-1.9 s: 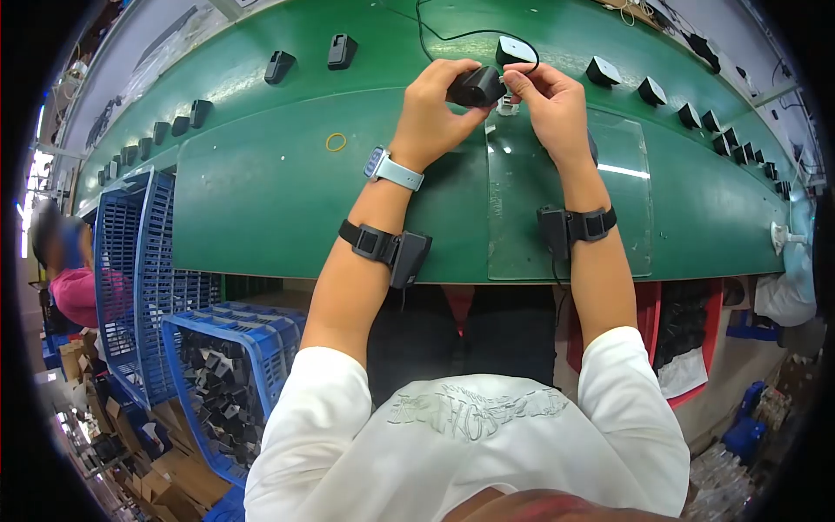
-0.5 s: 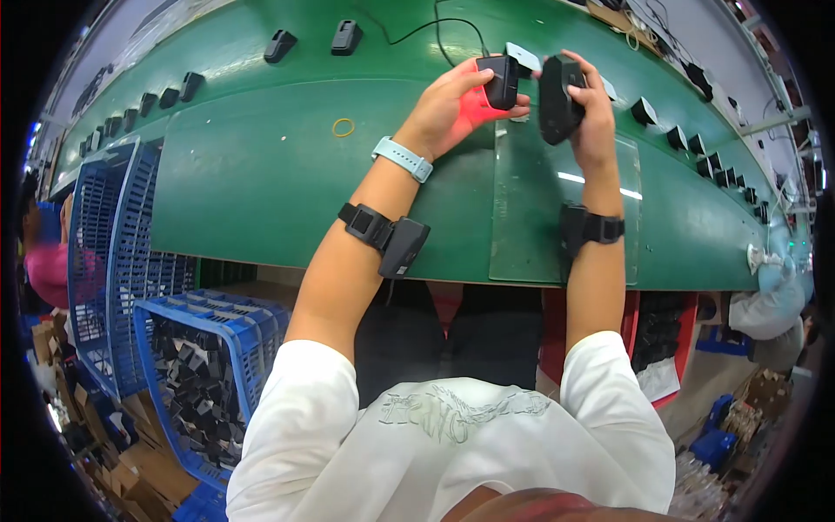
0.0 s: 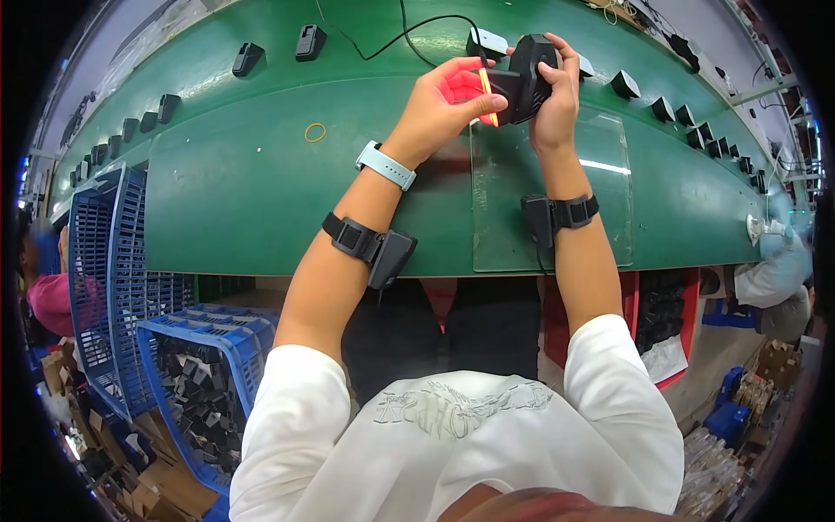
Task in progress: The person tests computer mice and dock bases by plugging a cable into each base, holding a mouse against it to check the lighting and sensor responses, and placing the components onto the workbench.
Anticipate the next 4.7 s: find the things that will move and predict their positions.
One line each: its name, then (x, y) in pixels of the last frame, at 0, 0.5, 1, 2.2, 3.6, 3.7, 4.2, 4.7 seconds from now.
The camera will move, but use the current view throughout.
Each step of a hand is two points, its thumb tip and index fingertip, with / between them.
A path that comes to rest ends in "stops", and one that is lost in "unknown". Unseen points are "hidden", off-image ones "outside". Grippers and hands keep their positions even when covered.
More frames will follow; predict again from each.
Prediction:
black computer mouse: (530, 78) (515, 76) (526, 77) hidden (571, 130) stops
thin black cable: (441, 17) (426, 55) (429, 55) (475, 4) (479, 26) (478, 28) (473, 23) (444, 30)
black dock base with white underside: (501, 94) (479, 95) (475, 98) (459, 73) (461, 87) (460, 88) (455, 72) (339, 52)
left hand: (504, 102)/(491, 68) (491, 114)/(495, 87) (494, 117)/(500, 92) (451, 59)/(459, 62) (453, 64)/(463, 71) (453, 66)/(463, 72) (469, 99)/(454, 57) (368, 49)/(342, 35)
right hand: (545, 64)/(544, 35) (499, 90)/(555, 32) (492, 91)/(552, 33) (500, 73)/(525, 45) (476, 71)/(483, 69) (475, 73)/(482, 71) (481, 63)/(478, 67) (462, 86)/(464, 91)

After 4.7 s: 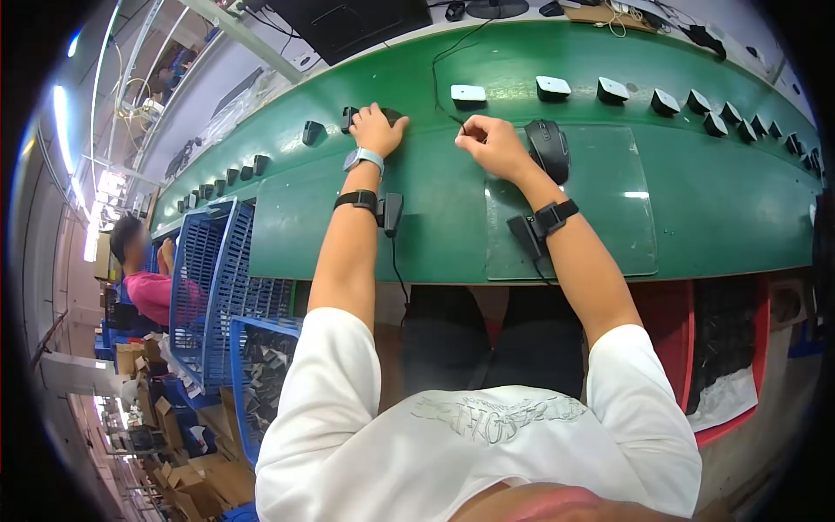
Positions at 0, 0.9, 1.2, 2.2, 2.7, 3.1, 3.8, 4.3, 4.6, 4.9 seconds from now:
black computer mouse: (548, 150) (548, 150) (548, 150) (533, 136) (493, 111) (479, 110) (455, 115) (473, 108) (517, 163) hidden
thin black cable: (438, 94) (497, 62) (477, 76) (405, 89) (432, 79) (439, 89) (433, 111) (430, 77) (433, 63) (458, 70)
black dock base with white underside: (390, 119) (349, 132) stops
black dock base with white underside: (468, 95) (470, 105) (456, 115) (437, 118) (483, 126) (493, 131) (477, 135) (477, 120) (470, 111) (485, 120)
left hand: (407, 115)/(388, 106) (479, 117)/(460, 99) (471, 123)/(451, 104) (452, 113)/(442, 104) (470, 119)/(475, 101) (482, 132)/(480, 110) (481, 153)/(489, 121) (459, 112)/(477, 108) (443, 105)/(453, 104) (460, 113)/(470, 113)
right hand: (461, 133)/(466, 136) (496, 94)/(492, 91) (489, 100)/(480, 99) (535, 144)/(540, 113) (513, 96)/(516, 74) (492, 111)/(511, 74) (472, 131)/(488, 79) (491, 113)/(502, 71) (519, 129)/(512, 97) (468, 119)/(478, 101)

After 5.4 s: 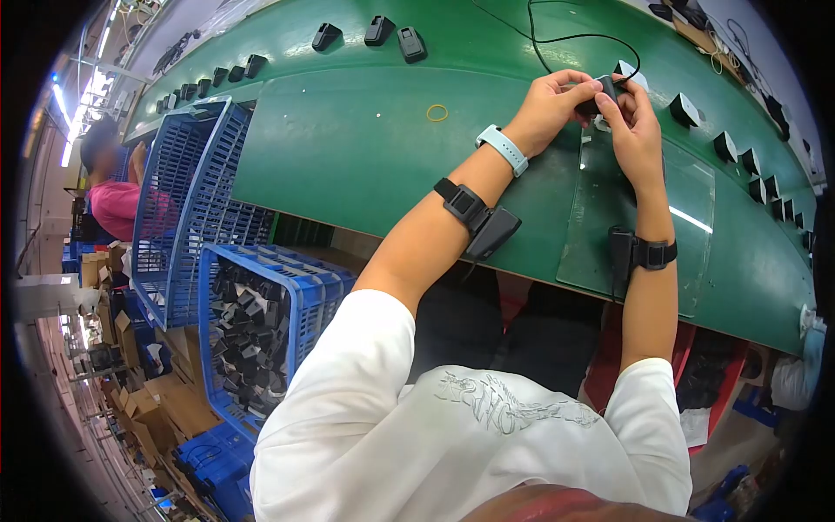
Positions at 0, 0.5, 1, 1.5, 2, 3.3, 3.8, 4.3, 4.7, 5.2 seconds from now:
black computer mouse: hidden hidden (679, 182) (679, 182) (679, 182) (653, 126) (658, 127) (660, 129) (662, 130) (676, 135)
thin black cable: (603, 37) (610, 50) (681, 68) (674, 62) (622, 49) (586, 42) (598, 54) (596, 45) (600, 44) (575, 64)
black dock base with white underside: (596, 97) (599, 98) (553, 66) (509, 43) stops
black dock base with white underside: (631, 76) (631, 76) (631, 76) (645, 93) (599, 96) (612, 114) (619, 117) (628, 129) (632, 130) (613, 123)
left hand: (595, 82)/(596, 87) (612, 120)/(602, 83) (529, 32)/(494, 10) (641, 113)/(626, 80) (610, 113)/(592, 79) (599, 84)/(617, 96) (601, 90)/(619, 108) (626, 129)/(616, 98) (627, 124)/(619, 96) (609, 136)/(611, 104)
right hand: (600, 94)/(610, 77) (618, 92)/(618, 94) (680, 90)/(674, 89) (672, 87)/(666, 87) (622, 87)/(617, 90) (672, 103)/(661, 81) (677, 108)/(665, 84) (666, 110)/(670, 87) (674, 114)/(676, 90) (641, 133)/(722, 126)

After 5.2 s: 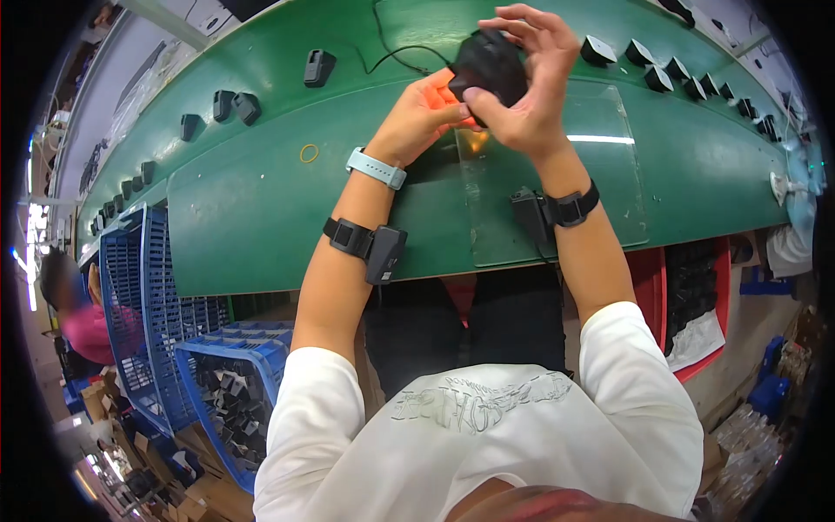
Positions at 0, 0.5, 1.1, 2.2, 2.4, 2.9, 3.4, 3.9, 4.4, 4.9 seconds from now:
black computer mouse: (492, 72) (501, 62) (548, 115) stops
thin black cable: (411, 47) (422, 32) (447, 1) (460, 11) (458, 15) (472, 6) outside (484, 5) (449, 19) (442, 35)
black dock base with white underside: (462, 89) (449, 85) (418, 73) (427, 71) (421, 79) (379, 63) (327, 70) stops
black dock base with white underside: (558, 37) (558, 37) (558, 37) (558, 37) (558, 37) (558, 37) (535, 34) (544, 68) (522, 46) (484, 18)
left hand: (470, 103)/(468, 68) (468, 90)/(476, 77) (417, 51)/(434, 54) (426, 58)/(441, 60) (423, 57)/(438, 59) (411, 57)/(382, 45) (493, 35)/(489, 26) (461, 65)/(449, 44) (463, 78)/(453, 48) (457, 83)/(444, 53)
right hand: (479, 88)/(565, 31) (479, 66)/(499, 31) (445, 100)/(458, 58) (449, 86)/(460, 61) (460, 69)/(463, 61) (473, 46)/(477, 52) (504, 30)/(504, 32) (479, 38)/(474, 41) (455, 60)/(456, 60) (458, 63)/(466, 58)

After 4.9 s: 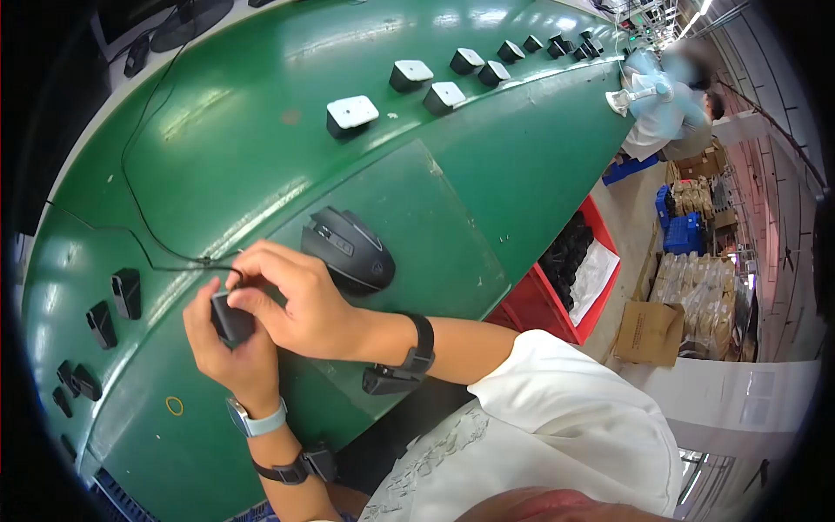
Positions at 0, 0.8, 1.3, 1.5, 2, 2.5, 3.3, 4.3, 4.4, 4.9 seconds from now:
black computer mouse: (348, 249) (348, 249) (326, 256) (295, 253) (265, 267) (268, 284) (269, 403) hidden hidden (328, 292)
thin black cable: (196, 268) (201, 269) (127, 310) (127, 306) (156, 278) (173, 284) (165, 301) (171, 218) (172, 223) (218, 251)
black dock base with white underside: (231, 317) (241, 331) (189, 341) (205, 332) (242, 334) (247, 343) (245, 335) (230, 312) (230, 315) (217, 339)
left hand: (246, 294)/(213, 279) (247, 299)/(212, 291) (204, 309)/(188, 294) (170, 315)/(183, 284) (232, 326)/(216, 279) (253, 330)/(218, 282) (262, 330)/(242, 274) (210, 301)/(216, 280) (212, 302)/(216, 281) (244, 314)/(196, 298)
right hand: (235, 297)/(238, 281) (239, 301)/(241, 293) (337, 273)/(297, 228) (293, 259)/(263, 222) (275, 247)/(235, 193) (278, 270)/(251, 186) (282, 386)/(276, 335) (237, 312)/(226, 256) (236, 317)/(224, 259) (253, 298)/(214, 266)

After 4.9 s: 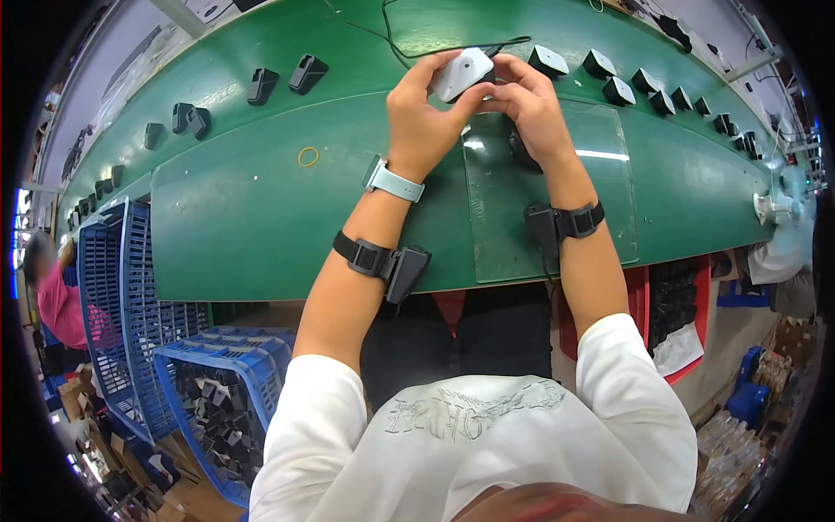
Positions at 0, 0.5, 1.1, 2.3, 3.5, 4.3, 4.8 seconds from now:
black computer mouse: (522, 147) (522, 147) (522, 147) (522, 147) (522, 147) (522, 147) (519, 82)
thin black cable: (496, 44) (506, 70) (489, 69) (497, 20) (505, 15) (405, 22) (405, 22)
black dock base with white underside: (463, 74) (477, 95) (469, 93) (468, 96) (330, 72) stops
black dock base with white underside: (548, 61) (548, 61) (548, 61) (548, 61) (495, 75) (422, 75) (454, 76)
left hand: (483, 87)/(459, 55) (481, 102)/(466, 73) (483, 99)/(459, 71) (495, 111)/(476, 66) (496, 92)/(471, 60) (448, 81)/(419, 49) (430, 54)/(451, 47)
right hand: (495, 84)/(478, 56) (479, 88)/(466, 71) (474, 84)/(462, 66) (495, 60)/(491, 66) (512, 53)/(507, 53) (494, 121)/(503, 74) (531, 58)/(512, 32)

